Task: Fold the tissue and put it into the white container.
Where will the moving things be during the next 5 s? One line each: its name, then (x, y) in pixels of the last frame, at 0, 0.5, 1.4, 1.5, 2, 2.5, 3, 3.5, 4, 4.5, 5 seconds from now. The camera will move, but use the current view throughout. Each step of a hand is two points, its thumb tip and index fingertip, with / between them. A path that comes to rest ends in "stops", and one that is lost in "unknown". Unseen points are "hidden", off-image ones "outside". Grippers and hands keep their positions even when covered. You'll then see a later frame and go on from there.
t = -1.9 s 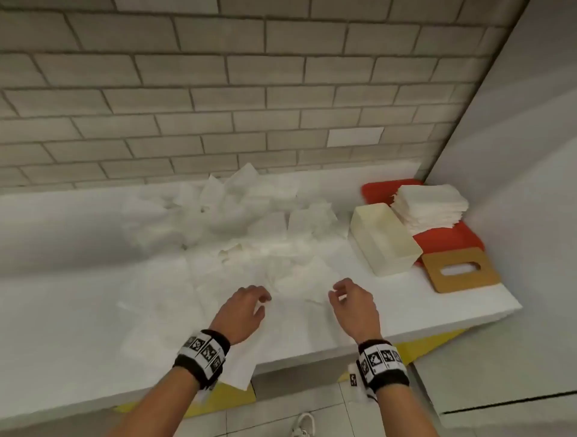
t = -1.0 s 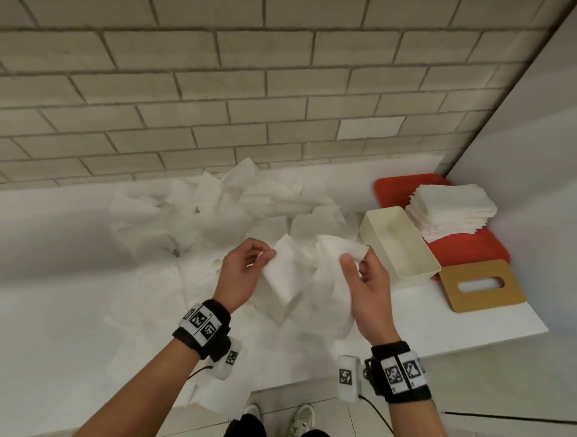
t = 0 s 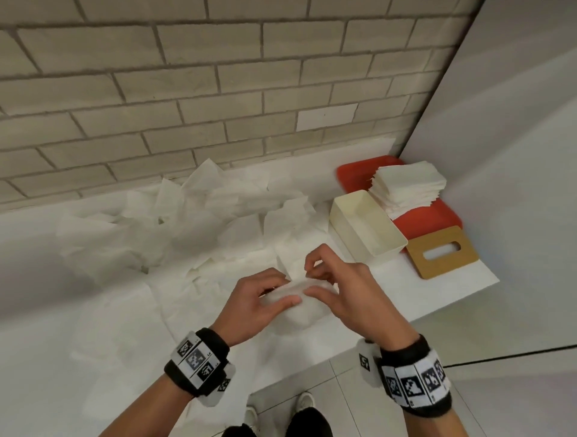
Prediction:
white tissue: (300, 299) (375, 195) (396, 184) (396, 176) (370, 220) (381, 212) (381, 212) (381, 212) hidden hidden hidden
white tissue: hidden hidden hidden hidden (301, 198) (280, 206) (275, 233) (341, 238) (364, 217) (361, 224) (372, 227)
white tissue: hidden hidden hidden hidden hidden hidden hidden (251, 229) (251, 229) (269, 215) (255, 225)
left hand: (297, 297)/(296, 295) (323, 229)/(322, 234) (372, 193)/(374, 172) (371, 192)/(372, 166) (304, 204)/(294, 185) (273, 173)/(268, 175) (268, 208)/(265, 201) (343, 210)/(339, 206) (358, 189)/(354, 180) (259, 228)/(247, 219) (247, 238)/(231, 227)
right hand: (306, 291)/(309, 269) (403, 193)/(406, 176) (394, 196)/(408, 187) (394, 200)/(405, 192) (376, 234)/(374, 234) (313, 226)/(312, 219) (345, 193)/(333, 189) (356, 214)/(359, 203) (384, 225)/(383, 222) (380, 228)/(379, 221) (261, 208)/(259, 210)

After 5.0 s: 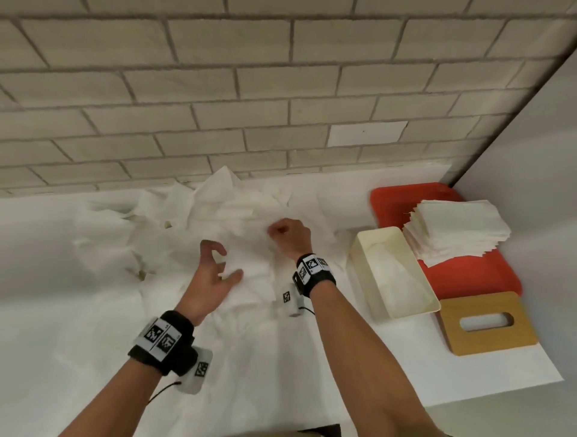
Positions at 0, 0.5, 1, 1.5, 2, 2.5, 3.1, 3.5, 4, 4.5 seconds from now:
white tissue: (248, 261) (242, 326) (265, 353) (324, 308) (393, 253) (387, 274) (390, 280) stops
white tissue: hidden hidden hidden hidden hidden (272, 261) (266, 269) (241, 277) (219, 270) (275, 300)
left hand: (241, 271)/(225, 256) (250, 334)/(258, 325) (252, 316)/(273, 328) (318, 302)/(305, 271) (360, 248)/(349, 217) (247, 276)/(270, 249) (243, 286)/(267, 255) (236, 261)/(236, 259) (211, 260)/(194, 242) (260, 282)/(264, 294)
right hand: (270, 232)/(268, 233) (273, 222)/(271, 218) (260, 354)/(273, 320) (322, 334)/(357, 312) (414, 280)/(413, 273) (401, 280)/(405, 274) (303, 280)/(296, 255) (274, 272)/(286, 247) (261, 298)/(275, 264) (285, 302)/(291, 292)

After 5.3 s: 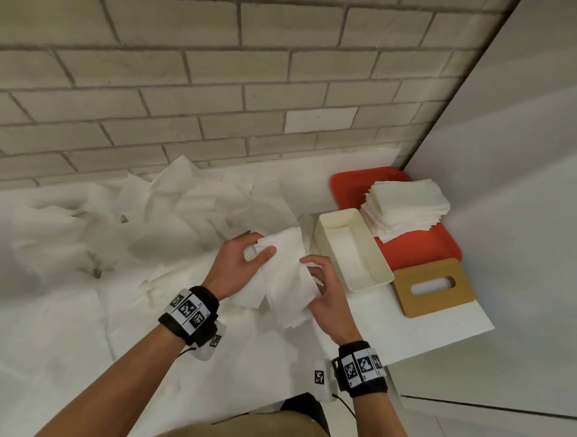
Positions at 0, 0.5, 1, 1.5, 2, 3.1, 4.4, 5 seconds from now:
white tissue: (281, 275) (332, 229) (339, 238) (347, 249) (351, 256) (351, 256) (351, 256) hidden
white tissue: hidden hidden hidden (291, 252) (249, 259) (264, 284) (235, 272) (357, 230)
left hand: (273, 247)/(269, 251) (325, 204)/(326, 204) (347, 230)/(343, 199) (294, 236)/(297, 219) (241, 244)/(230, 235) (241, 270)/(236, 245) (219, 264)/(216, 280) (266, 240)/(267, 236)
right hand: (300, 293)/(303, 262) (355, 241)/(357, 230) (352, 260)/(348, 231) (368, 250)/(362, 240) (277, 254)/(286, 251) (280, 274)/(285, 271) (239, 276)/(239, 273) (380, 239)/(378, 243)

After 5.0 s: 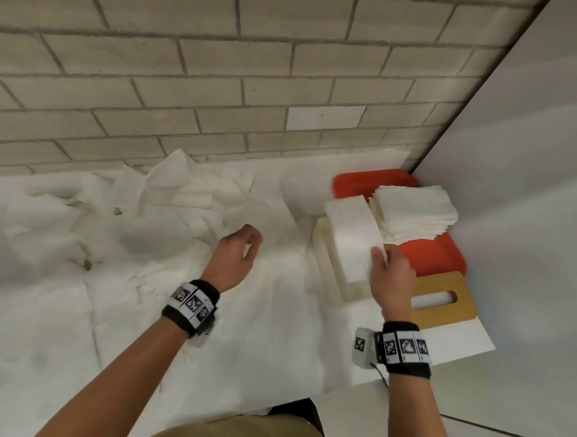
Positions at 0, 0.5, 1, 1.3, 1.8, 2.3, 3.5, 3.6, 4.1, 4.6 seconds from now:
white tissue: (354, 238) (344, 258) (348, 264) (348, 264) (348, 264) (348, 264) (348, 264) (348, 264) (348, 264) hidden
white tissue bunch: hidden (246, 284) (217, 265) (199, 285) (256, 298) (242, 315) (282, 318) (280, 314) (285, 311) (340, 262)
left hand: (257, 243)/(259, 240) (239, 275)/(234, 259) (208, 258)/(212, 250) (189, 277)/(193, 266) (205, 311)/(211, 310) (222, 297)/(236, 304) (257, 310)/(260, 299) (258, 313)/(263, 300) (263, 307)/(263, 303) (278, 255)/(278, 241)
right hand: (378, 250)/(376, 253) (364, 275)/(367, 265) (314, 263)/(323, 265) (246, 284)/(264, 286) (279, 277)/(275, 283) (260, 305)/(264, 319) (302, 331)/(311, 314) (301, 330)/(302, 307) (311, 328)/(308, 314) (366, 272)/(371, 262)

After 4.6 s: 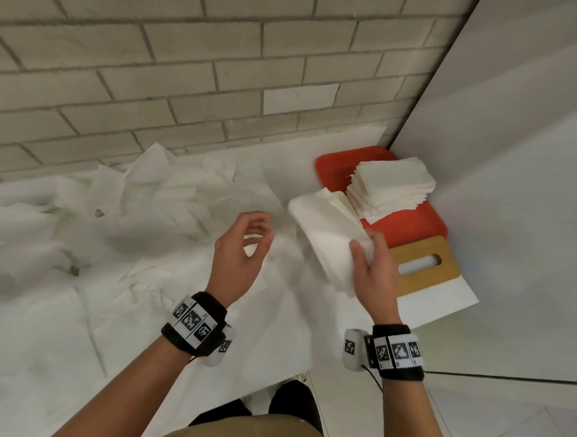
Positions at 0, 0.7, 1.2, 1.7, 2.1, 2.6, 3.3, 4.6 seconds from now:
white tissue bunch: hidden (242, 282) (231, 282) (240, 314) (219, 296) (233, 312) (212, 319) (335, 228)
left hand: (270, 233)/(268, 220) (246, 303)/(230, 263) (221, 307)/(219, 298) (203, 295)/(211, 295) (196, 271)/(182, 255) (203, 313)/(213, 292) (191, 296)/(203, 303) (322, 207)/(334, 191)
right hand: (356, 241)/(359, 232) (335, 244)/(331, 230) (253, 262)/(246, 254) (289, 296)/(304, 278) (283, 308)/(287, 266) (296, 277)/(288, 277) (225, 279)/(239, 275) (344, 248)/(344, 242)

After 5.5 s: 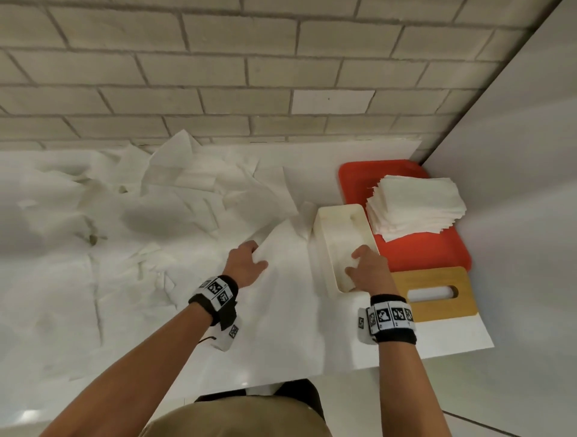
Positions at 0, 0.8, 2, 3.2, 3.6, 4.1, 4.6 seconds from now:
white tissue: (279, 257) (202, 289) (231, 304) (267, 283) (343, 244) (346, 247) (358, 231)
left hand: (266, 262)/(260, 253) (200, 285)/(200, 277) (226, 287)/(226, 305) (260, 276)/(271, 275) (305, 221)/(310, 220) (295, 234)/(310, 217) (336, 216)/(336, 212)
right hand: (351, 269)/(356, 259) (282, 305)/(269, 303) (271, 265)/(290, 263) (278, 292)/(292, 280) (352, 260)/(380, 242) (366, 265)/(364, 245) (347, 231)/(368, 217)

